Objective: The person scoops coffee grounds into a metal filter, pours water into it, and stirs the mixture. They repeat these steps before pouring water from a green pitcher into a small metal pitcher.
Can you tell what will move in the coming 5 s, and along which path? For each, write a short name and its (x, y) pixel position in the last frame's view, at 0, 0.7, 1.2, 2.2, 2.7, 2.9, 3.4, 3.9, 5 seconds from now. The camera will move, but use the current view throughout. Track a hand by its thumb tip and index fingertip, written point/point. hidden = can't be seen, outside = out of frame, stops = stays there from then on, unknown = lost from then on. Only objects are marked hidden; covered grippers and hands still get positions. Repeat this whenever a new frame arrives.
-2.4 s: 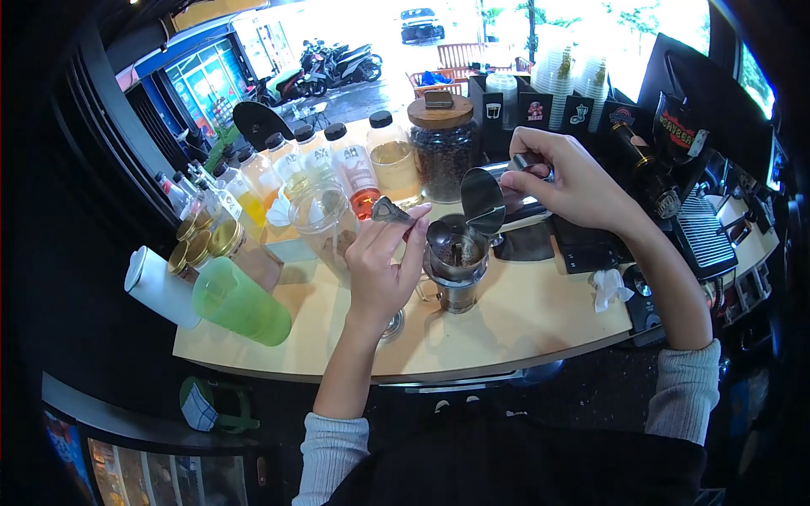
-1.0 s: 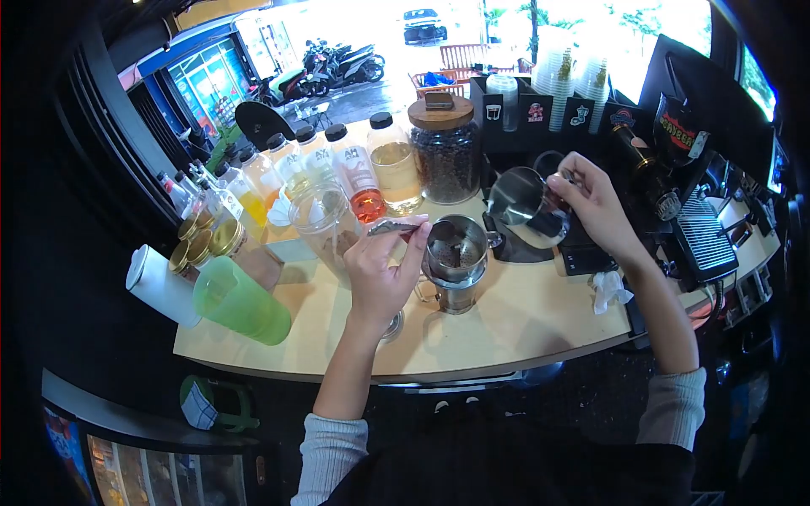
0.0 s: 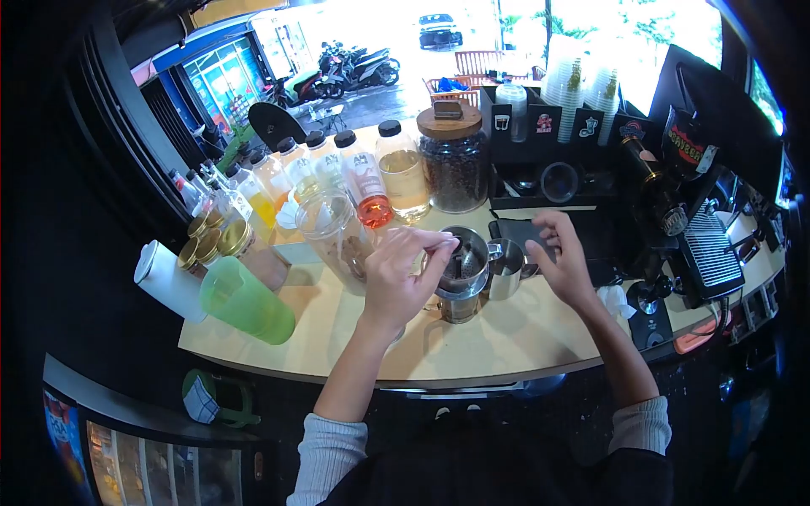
long metal spoon: (445, 244) (503, 266) (508, 244) (501, 218) (541, 203) (544, 207) (563, 228) (575, 297) (518, 311)
metal coffee filter: (461, 263) (457, 261) (458, 255) (450, 245) (448, 239) (453, 251) (456, 264) stops
left hand: (448, 243)/(442, 237) (479, 287)/(442, 235) (461, 289)/(447, 221) (457, 281)/(445, 213) (465, 268)/(436, 212) (468, 277)/(441, 225) (473, 286)/(442, 236) (466, 281)/(426, 229) (351, 269)/(301, 257)
right hand: (529, 247)/(537, 221) (507, 273)/(497, 256) (546, 241)/(527, 242) (542, 184)/(523, 191) (607, 185)/(588, 187) (612, 194)/(591, 198) (625, 234)/(597, 230) (586, 309)/(577, 297) (489, 368)/(499, 352)

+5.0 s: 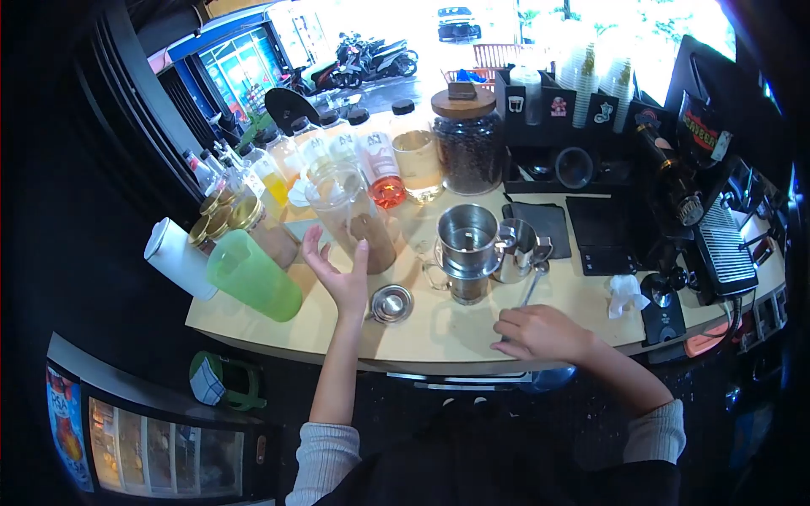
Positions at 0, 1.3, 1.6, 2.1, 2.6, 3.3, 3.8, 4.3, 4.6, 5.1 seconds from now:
clear jar of coffee grounds: (351, 218) (361, 256) (350, 253) (373, 245) (376, 244) (382, 236) stops
white plastic spoon: hidden hidden hidden (349, 263) (371, 263) (455, 223) (500, 223) (510, 221) stops
left hand: (359, 242)/(310, 229) (380, 261)/(332, 228) (369, 257)/(320, 233) (386, 263)/(335, 223) (391, 267)/(338, 225) (395, 271)/(346, 225) stops
right hand: (496, 350)/(508, 334) (365, 285)/(364, 280) (366, 287)/(364, 282) (370, 257)/(377, 257) (399, 258)/(405, 258) (485, 226)/(493, 230) (526, 234)/(531, 231) (533, 233)/(539, 228) (540, 234)/(544, 230) (541, 234)/(545, 230)

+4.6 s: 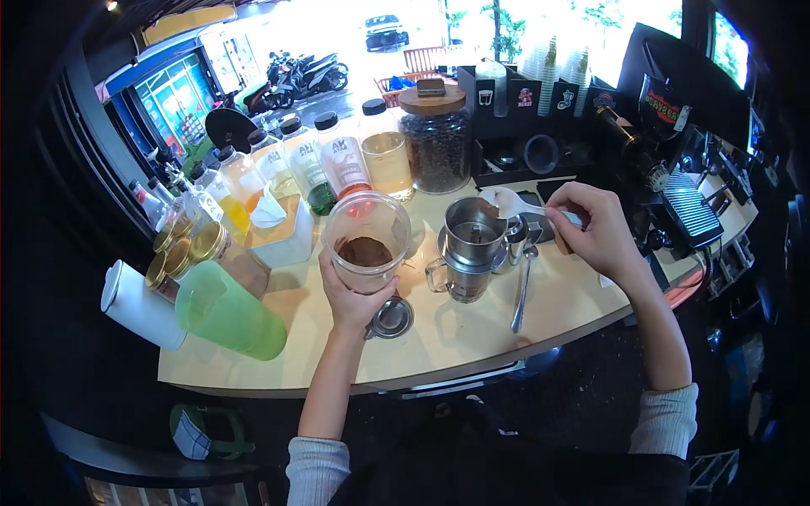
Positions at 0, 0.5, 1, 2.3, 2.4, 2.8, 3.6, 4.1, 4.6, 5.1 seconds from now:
small steel pitcher: (514, 242) (514, 242) (514, 242) (514, 242) (514, 242) (514, 242) (542, 182) (531, 162) (523, 160) (524, 162)
clear jar of coffee grounds: (366, 243) (368, 243) (369, 242) (347, 238) (345, 240) (346, 232) stops
white plastic spoon: (525, 207) (524, 207) (505, 228) hidden hidden hidden hidden hidden hidden hidden
left hand: (396, 279)/(338, 239) (396, 278)/(337, 238) (395, 279)/(337, 240) (379, 267)/(322, 232) (381, 267)/(322, 231) (416, 258)/(391, 230) (467, 275)/(440, 219) (469, 275)/(443, 224) stops
right hand: (554, 215)/(556, 210) (555, 215)/(557, 210) (535, 238)/(538, 233) (388, 183)/(379, 172) (443, 168)/(437, 156) (537, 228)/(532, 221) (569, 163)/(568, 176) (537, 148)/(548, 145) (518, 153)/(532, 147) (523, 157)/(533, 149)

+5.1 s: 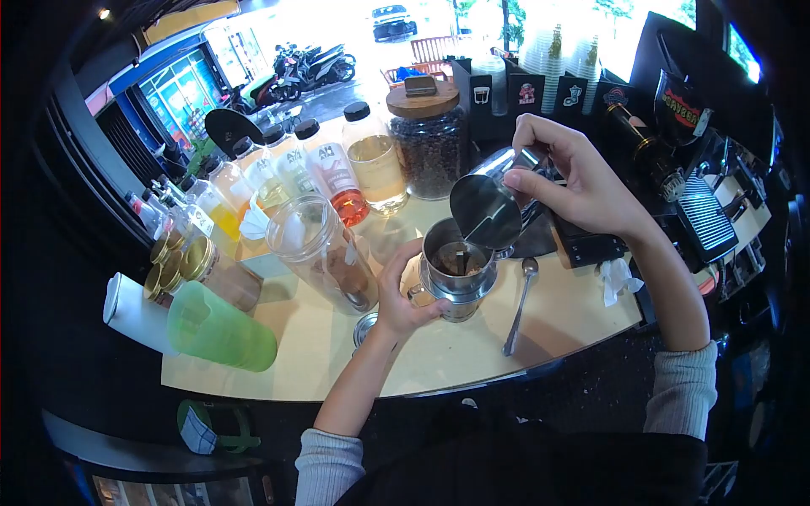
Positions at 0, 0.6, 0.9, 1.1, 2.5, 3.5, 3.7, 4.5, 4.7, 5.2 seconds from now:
small steel pitcher: (497, 201) (500, 198) (489, 192) (486, 188) (477, 191) (494, 215) (508, 222) (529, 206) (507, 232) (479, 227)
right hand: (508, 180)/(523, 167) (510, 175)/(527, 162) (497, 171)/(520, 157) (493, 164)/(514, 154) (482, 171)/(503, 157) (498, 197)/(525, 186) (516, 203)/(540, 186) (561, 175)/(565, 188) (532, 203)/(536, 216) (498, 223)/(501, 231)

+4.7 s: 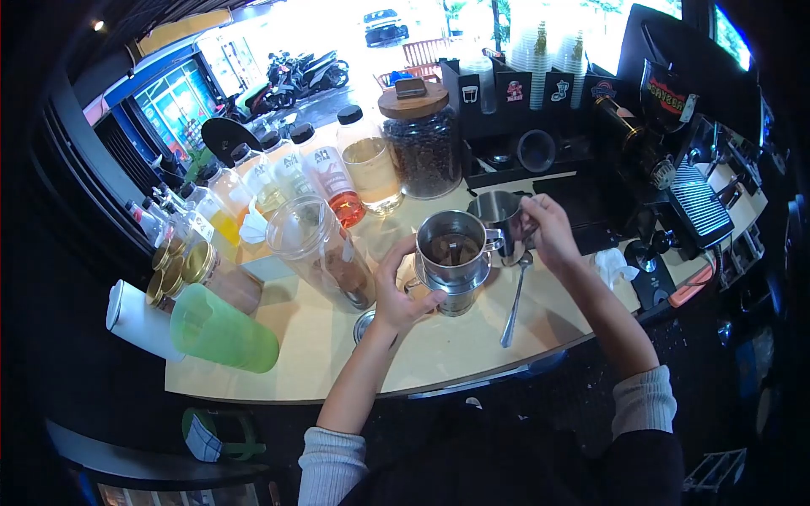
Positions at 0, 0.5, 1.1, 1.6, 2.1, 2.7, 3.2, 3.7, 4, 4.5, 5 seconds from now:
small steel pitcher: (499, 224) (472, 222) (463, 210) stops
long metal spoon: (515, 300) (515, 300) (528, 301) (562, 235) (475, 208) (460, 215) (490, 205) (488, 207) (500, 196) (477, 170) (474, 168)
right hand: (523, 196)/(527, 208) (491, 217)/(494, 226) (532, 311)/(528, 304) (594, 225)/(579, 224) (483, 230)/(471, 223) (477, 234)/(464, 229) (491, 229)/(478, 225) (488, 231)/(477, 227) (499, 219)/(487, 226) (464, 180)/(483, 200) (461, 184)/(475, 199)

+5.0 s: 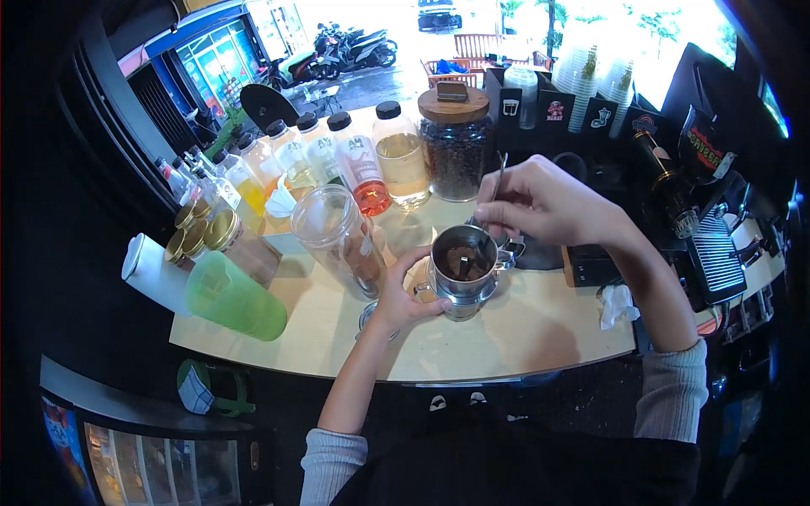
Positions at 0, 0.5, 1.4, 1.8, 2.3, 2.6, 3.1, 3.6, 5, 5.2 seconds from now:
long metal spoon: (492, 205) (495, 211) (479, 214) (482, 218) (492, 220) (487, 219) (486, 217) (485, 251) (470, 253) (462, 246)
metal coffee filter: (464, 264) (464, 264) (464, 264) (463, 263) (463, 261) (462, 253) (460, 247) (455, 245) (472, 279) (472, 279)
left hand: (448, 304)/(434, 249) (449, 304)/(435, 249) (449, 305)/(435, 250) (467, 299)/(439, 239) (472, 294)/(443, 232) (471, 287)/(442, 225) (463, 282)/(437, 213) (459, 284)/(441, 214) (466, 272)/(448, 214) (460, 253)/(461, 229)
right hand: (481, 211)/(492, 225) (491, 206)/(500, 227) (478, 197)/(477, 216) (483, 207)/(478, 222) (493, 207)/(490, 218) (487, 207)/(485, 210) (481, 212)/(486, 209) (495, 261)/(489, 247) (481, 261)/(472, 241) (474, 258)/(463, 236)

